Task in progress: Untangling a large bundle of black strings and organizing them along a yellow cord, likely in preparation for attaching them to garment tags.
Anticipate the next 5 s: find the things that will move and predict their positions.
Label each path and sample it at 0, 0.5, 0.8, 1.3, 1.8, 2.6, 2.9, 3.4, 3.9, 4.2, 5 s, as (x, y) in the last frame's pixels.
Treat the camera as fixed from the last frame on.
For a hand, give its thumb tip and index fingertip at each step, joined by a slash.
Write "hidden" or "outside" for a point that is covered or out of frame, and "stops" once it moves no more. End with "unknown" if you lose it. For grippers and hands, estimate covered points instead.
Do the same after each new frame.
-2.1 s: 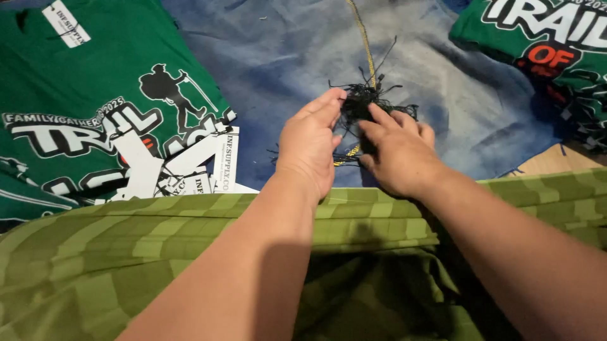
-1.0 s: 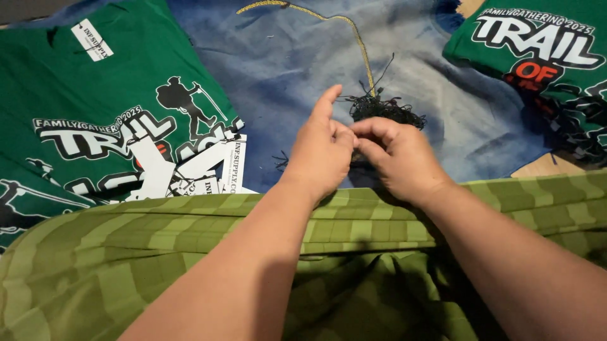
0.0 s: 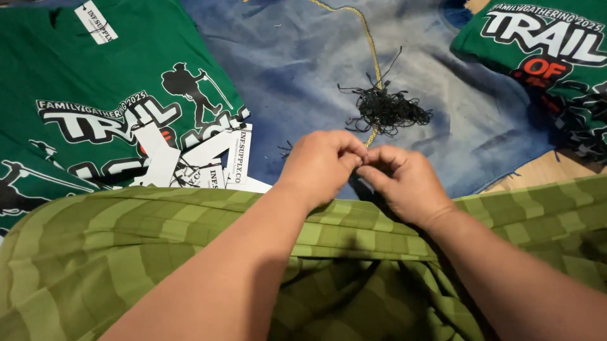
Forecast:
tangled pile of black strings: (387, 109) (387, 109) (387, 109) (387, 109) (391, 107) (386, 99) (377, 98) (380, 105) (376, 105) (368, 102) (373, 107)
straightened bunch of black strings: (288, 150) (288, 150) (288, 150) (348, 159) (336, 158) (364, 159) stops
single black string: (363, 159) (353, 152) (354, 155) (348, 157) hidden hidden hidden hidden hidden hidden hidden
single black string: hidden hidden hidden hidden hidden (358, 117) (366, 116) (385, 112) (373, 109) (362, 108) (371, 124)
left hand: (351, 161)/(362, 161) (333, 159)/(343, 156) (297, 168)/(309, 167) (281, 157)/(296, 161) (303, 164)/(305, 158) (360, 132)/(370, 120) (373, 118)/(373, 111) (368, 125)/(371, 127) (333, 102)/(337, 101) (331, 103)/(322, 67) (326, 125)/(330, 123)
right hand: (362, 175)/(358, 162) (376, 163)/(370, 155) (411, 161)/(404, 152) (404, 163)/(403, 156) (373, 150)/(355, 136) (365, 125)/(359, 109) (368, 122)/(367, 109) (400, 108)/(402, 104) (396, 118)/(403, 108) (397, 119)/(398, 110) (417, 133)/(418, 125)

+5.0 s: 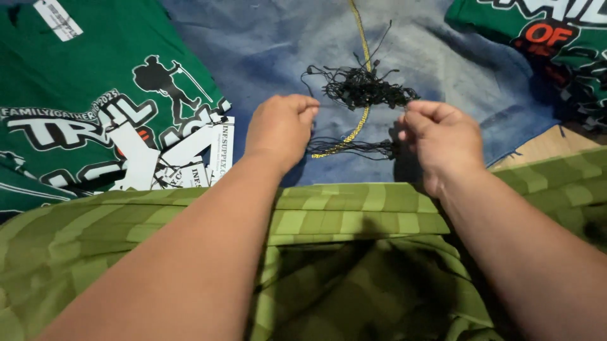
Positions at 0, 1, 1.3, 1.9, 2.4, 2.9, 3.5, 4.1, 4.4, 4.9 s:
tangled pile of black strings: (364, 88) (364, 88) (364, 88) (355, 89) (355, 84) (367, 97) (356, 90) (356, 90) (357, 87) (390, 97)
straightened bunch of black strings: (347, 149) (332, 146) (331, 148) (347, 142) (347, 142) (347, 142) (347, 142) (332, 139) (328, 140) (333, 142)
single black string: (360, 107) (334, 143) hidden hidden hidden hidden hidden hidden hidden hidden
single black string: hidden hidden hidden hidden (371, 111) (367, 103) (341, 114) (333, 140) hidden hidden
left hand: (312, 112)/(317, 109) (275, 156)/(280, 162) (279, 155)/(276, 154) (296, 142)/(301, 129) (370, 91)/(356, 89) (328, 79)/(315, 58) (283, 104)/(281, 94) (266, 142)/(273, 150) (274, 142)/(267, 136) (286, 139)/(281, 130)
right hand: (410, 114)/(411, 105) (400, 149)/(396, 143) (397, 135)/(390, 120) (380, 132)/(381, 125) (380, 121)/(374, 105) (410, 127)/(403, 118) (411, 130)/(400, 122) (397, 145)/(395, 141) (376, 135)/(359, 126) (439, 107)/(452, 96)

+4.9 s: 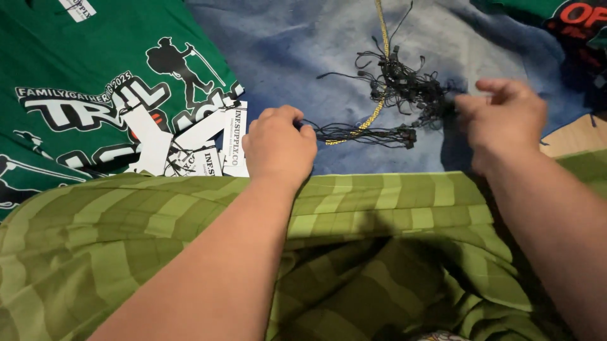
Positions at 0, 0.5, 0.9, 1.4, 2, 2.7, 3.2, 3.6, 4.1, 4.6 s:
tangled pile of black strings: (412, 87) (412, 82) (405, 77) (406, 83) (405, 88) (424, 93) (410, 81) stops
straightened bunch of black strings: (353, 134) (353, 134) (370, 138) stops
single black string: hidden hidden hidden hidden hidden hidden (370, 114) (357, 122) (378, 99) (383, 111)
left hand: (303, 130)/(298, 121) (326, 137)/(321, 126) (379, 101)/(383, 108) (379, 84)/(374, 63) (385, 95)/(387, 84) (319, 91)/(297, 79) (359, 102)/(338, 94) (353, 95)/(380, 102) (370, 88)/(383, 109) (376, 120)/(380, 125)
right hand: (464, 99)/(479, 87) (392, 131)/(386, 109) (415, 107)/(398, 90) (421, 102)/(412, 94) (414, 111)/(405, 104) (464, 93)/(462, 85) (372, 127)/(362, 101) (361, 122)/(359, 120) (386, 107)/(381, 101) (393, 101)/(392, 102)

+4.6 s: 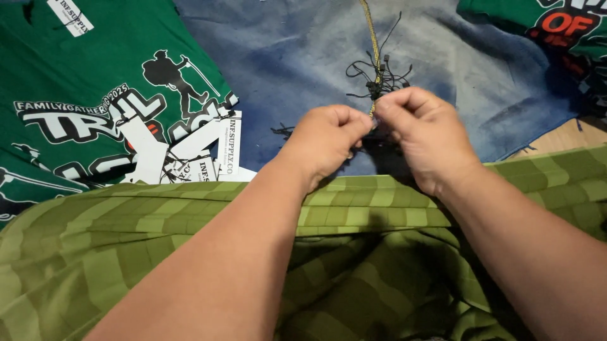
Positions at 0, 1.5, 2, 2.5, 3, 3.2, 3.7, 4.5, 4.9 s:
tangled pile of black strings: (389, 85) (389, 85) (404, 92) (418, 91) (411, 87) (412, 89) (412, 89) (412, 89) (417, 88)
straightened bunch of black strings: (286, 132) (343, 141) (352, 143) (357, 143) (367, 142) (367, 142) (367, 142) (348, 142) (351, 142)
single black string: hidden hidden hidden hidden hidden (380, 106) (360, 111) (350, 136) hidden
left hand: (366, 126)/(370, 131) (299, 144)/(299, 136) (357, 189)/(339, 144) (334, 165)/(335, 141) (354, 140)/(362, 110) (375, 115)/(376, 117) (303, 107)/(306, 116) (292, 139)/(290, 138) (331, 140)/(336, 122)
right hand: (381, 108)/(381, 108) (392, 129)/(392, 124) (427, 107)/(434, 108) (416, 129)/(406, 121) (395, 125)/(399, 121) (387, 110)/(386, 107) (418, 116)/(418, 115) (406, 114)/(419, 119) (404, 117)/(412, 120)

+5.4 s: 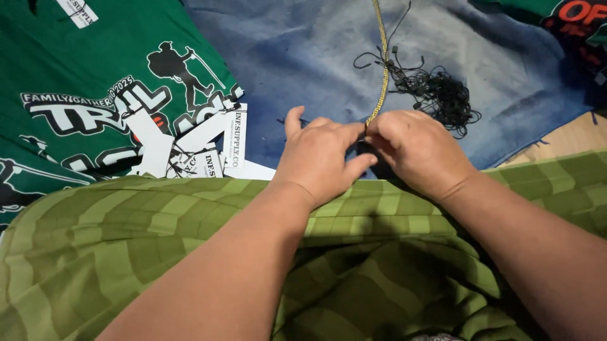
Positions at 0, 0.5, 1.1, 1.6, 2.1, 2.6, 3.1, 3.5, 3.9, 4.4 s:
single black string: (365, 135) (362, 133) (377, 115) (359, 125) (345, 103) (356, 128) hidden hidden hidden hidden
single black string: hidden hidden hidden hidden hidden hidden (398, 123) (379, 126) (368, 135) (383, 120)
left hand: (370, 158)/(362, 132) (346, 138)/(353, 140) (317, 124)/(319, 123) (316, 116)/(317, 113) (296, 103)/(297, 100) (295, 131)/(298, 133) (311, 136)/(309, 128) (340, 142)/(344, 134) (361, 146)/(363, 146) (298, 105)/(307, 105)
right hand: (374, 146)/(376, 135) (384, 153)/(377, 139) (468, 114)/(461, 98) (462, 110)/(456, 81) (396, 116)/(390, 108) (425, 134)/(413, 125) (429, 122)/(429, 114) (421, 112)/(420, 103) (379, 139)/(374, 132) (439, 119)/(434, 100)

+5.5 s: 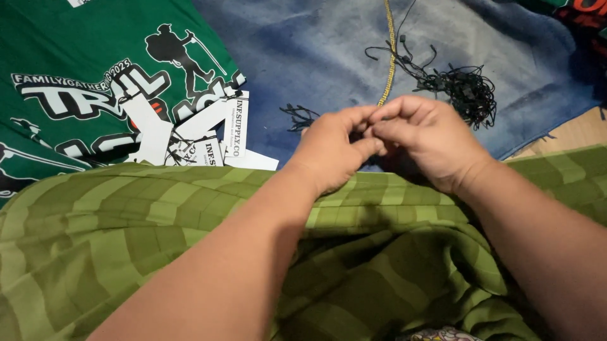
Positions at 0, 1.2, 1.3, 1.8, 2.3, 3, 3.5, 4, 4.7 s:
tangled pile of black strings: (465, 91) (465, 91) (465, 91) (465, 91) (453, 79) (463, 93) (463, 93) (455, 90) (452, 90)
straightened bunch of black strings: (302, 117) (367, 129) (368, 129) (364, 130) (377, 133) (377, 133) (355, 130) (361, 131) (306, 122)
single black string: (368, 127) (376, 115) (374, 114) (375, 115) hidden hidden hidden hidden hidden
left hand: (379, 147)/(379, 116) (316, 121)/(317, 125) (313, 117)/(312, 123) (290, 129)/(301, 135) (370, 133)/(380, 115) (349, 116)/(351, 129) (280, 120)/(285, 128) (299, 125)/(293, 124) (380, 132)/(386, 129)
right hand: (373, 124)/(373, 117) (430, 111)/(429, 108) (435, 114)/(434, 109) (431, 122)/(427, 118) (435, 100)/(433, 101) (401, 137)/(398, 127) (423, 132)/(418, 126) (464, 121)/(456, 107) (406, 120)/(396, 110)

